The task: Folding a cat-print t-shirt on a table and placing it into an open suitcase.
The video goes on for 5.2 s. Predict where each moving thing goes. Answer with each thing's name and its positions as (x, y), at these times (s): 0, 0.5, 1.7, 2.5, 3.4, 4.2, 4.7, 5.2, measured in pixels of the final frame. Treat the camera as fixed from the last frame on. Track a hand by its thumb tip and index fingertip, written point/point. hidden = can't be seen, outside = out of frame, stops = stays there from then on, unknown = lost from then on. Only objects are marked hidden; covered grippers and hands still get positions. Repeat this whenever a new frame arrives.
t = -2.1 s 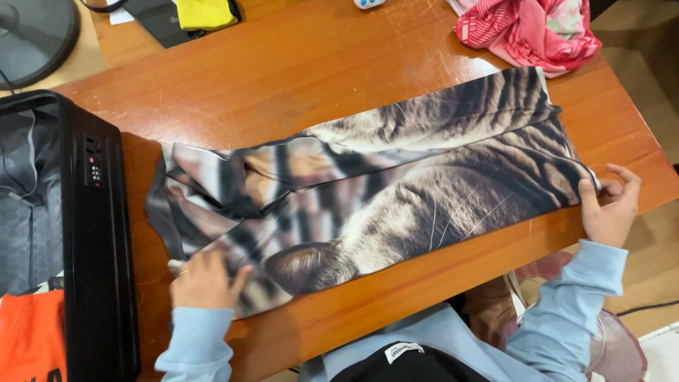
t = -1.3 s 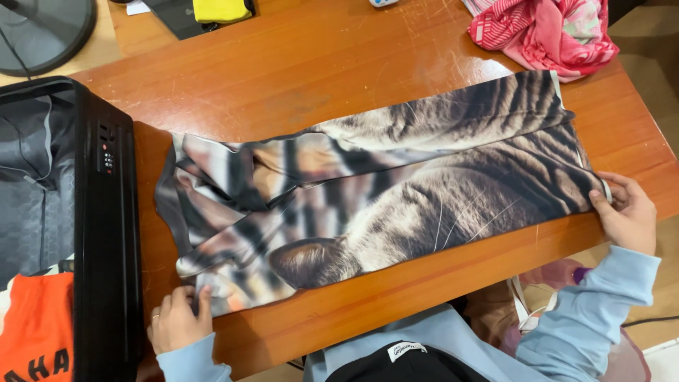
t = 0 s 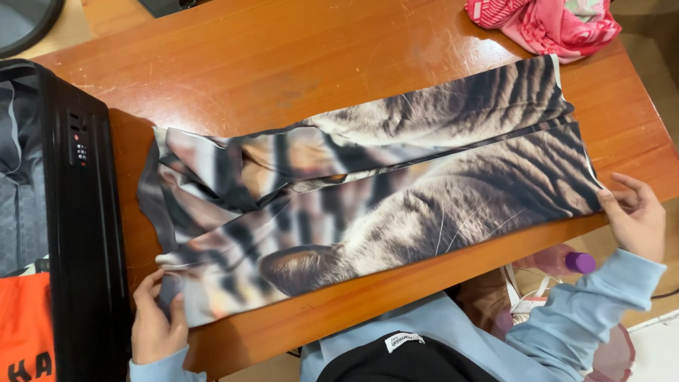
left hand: (184, 295)/(152, 277) (295, 283)/(259, 242) (258, 184)/(261, 175) (263, 207)/(255, 210) (344, 193)/(331, 139) (223, 200)/(176, 160) (243, 241)/(234, 187) (156, 221)/(144, 219)
right hand: (603, 193)/(615, 180) (550, 173)/(581, 151) (544, 119)/(542, 116) (568, 128)/(566, 121) (490, 108)/(500, 71) (544, 73)/(551, 70) (541, 77)/(546, 70) (327, 219)/(303, 196)

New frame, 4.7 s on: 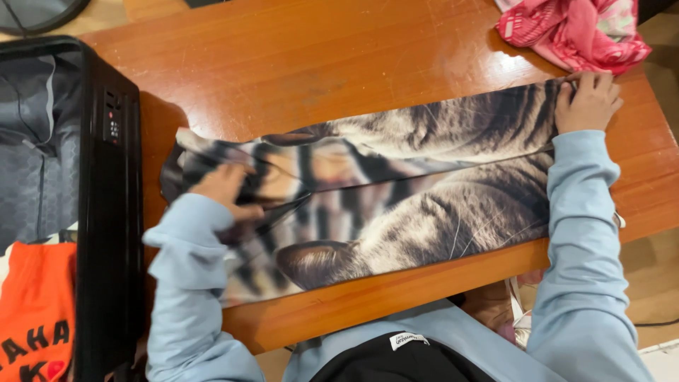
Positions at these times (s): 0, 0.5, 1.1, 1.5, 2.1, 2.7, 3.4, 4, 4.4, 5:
cat-print t-shirt: (384, 191) (391, 186) (390, 187) (390, 181) (390, 178) (388, 179) stops
left hand: (256, 229)/(252, 176) (179, 201)/(168, 198) (190, 213)/(179, 217) (195, 234)/(191, 196) (194, 187)/(174, 172) (205, 202)/(196, 197) (209, 211)/(203, 171) (254, 197)/(237, 162) (209, 182)/(185, 163) (259, 191)/(235, 158)
right hand: (565, 95)/(571, 89) (344, 215)/(323, 190) (292, 250)/(266, 241) (263, 247)/(247, 241) (293, 176)/(297, 149) (301, 154)/(288, 143) (298, 162)/(284, 136) (278, 211)/(258, 168) (274, 201)/(258, 157) (281, 215)/(262, 169)

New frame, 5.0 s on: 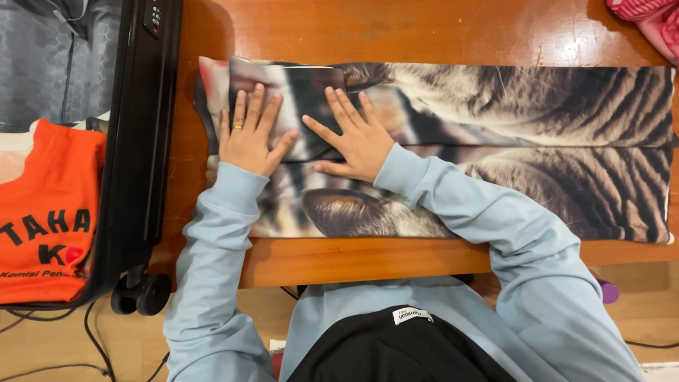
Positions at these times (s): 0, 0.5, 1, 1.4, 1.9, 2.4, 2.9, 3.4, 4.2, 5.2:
cat-print t-shirt: (435, 151) (430, 150) (424, 155) (428, 158) (450, 153) (435, 147) (436, 148) (436, 149) (427, 151) (423, 153)
left hand: (298, 138)/(278, 95) (288, 138)/(277, 96) (406, 155)/(415, 113) (361, 176)/(367, 125) (267, 141)/(273, 127) (264, 134)/(255, 110) (248, 102)/(229, 73) (169, 75)/(208, 91) (214, 172)/(207, 137) (231, 245)/(229, 190)
right hand: (316, 168)/(307, 115) (475, 117)/(476, 77) (590, 75)/(609, 47) (560, 96)/(572, 72) (299, 164)/(276, 132) (318, 55)/(295, 21) (289, 103)/(306, 100) (301, 211)/(294, 206) (335, 168)/(311, 166) (333, 240)/(307, 225)

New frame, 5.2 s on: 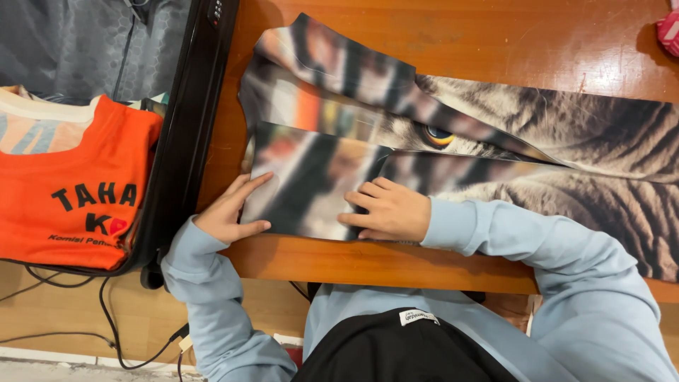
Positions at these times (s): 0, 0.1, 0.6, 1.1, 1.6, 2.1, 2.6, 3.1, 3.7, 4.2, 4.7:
cat-print t-shirt: (467, 164) (465, 162) (468, 159) (473, 155) (475, 158) (483, 164) (480, 169) (479, 169) (482, 175) (484, 170) (481, 176)
left hand: (266, 228)/(271, 174) (264, 228)/(268, 172) (282, 67)/(252, 42) (247, 87)/(254, 76) (287, 106)/(269, 97) (283, 87)/(279, 62) (365, 152)/(354, 97) (363, 171)/(358, 106) (422, 167)/(430, 155) (431, 146)/(440, 98) (492, 163)/(517, 114)
right hand: (364, 237)/(342, 219) (361, 237)/(334, 215) (405, 110)/(418, 74) (414, 142)/(402, 134) (393, 125)/(391, 93) (385, 112)/(374, 79) (402, 138)/(409, 93) (581, 134)/(598, 100) outside outside (514, 167)/(530, 127)

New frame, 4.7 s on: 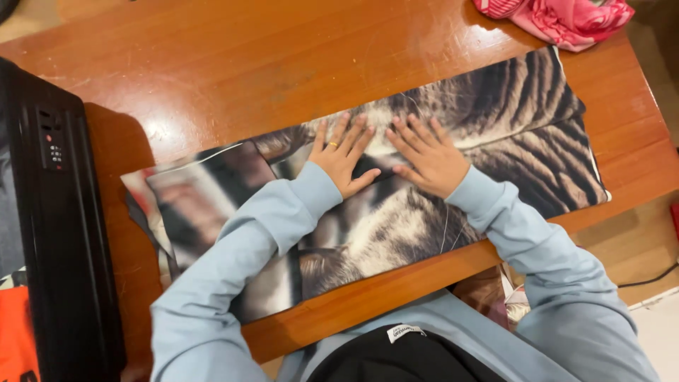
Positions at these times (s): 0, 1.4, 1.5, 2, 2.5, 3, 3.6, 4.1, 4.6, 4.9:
left hand: (376, 175)/(371, 126) (370, 187)/(374, 145) (371, 186)/(375, 143) (353, 184)/(357, 147) (410, 98)/(402, 83) (399, 87)/(396, 79) (404, 94)/(397, 89) (430, 136)/(446, 95) (417, 157)/(428, 108) (420, 164)/(433, 107)
right hand: (396, 169)/(390, 131) (382, 160)/(377, 122) (392, 147)/(386, 113) (495, 78)/(496, 63) (519, 51)/(522, 49) (520, 47)/(525, 42) (487, 60)/(491, 55) (495, 58)/(508, 31) (426, 116)/(425, 81) (484, 79)/(497, 42)

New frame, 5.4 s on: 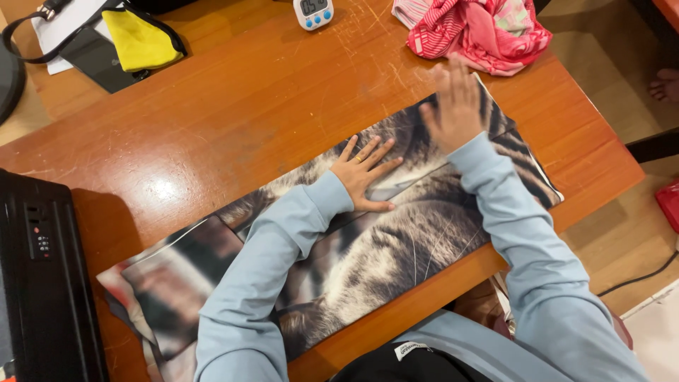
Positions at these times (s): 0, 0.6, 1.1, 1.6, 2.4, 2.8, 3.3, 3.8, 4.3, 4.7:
left hand: (390, 210)/(400, 158) (391, 186)/(393, 141) (393, 208)/(395, 172) (373, 222)/(382, 198) (373, 229)/(379, 199) (371, 228)/(376, 191) (362, 207)/(354, 202) (364, 209)/(367, 180) (365, 217)/(380, 192) (366, 219)/(379, 195)
right hand: (427, 102)/(441, 67) (397, 132)/(409, 89) (432, 98)/(440, 68) (399, 146)/(414, 97) (449, 151)/(467, 115) (455, 148)/(460, 119) (506, 130)/(514, 134) (509, 125)/(504, 119) (461, 136)/(463, 111) (394, 161)/(385, 133)

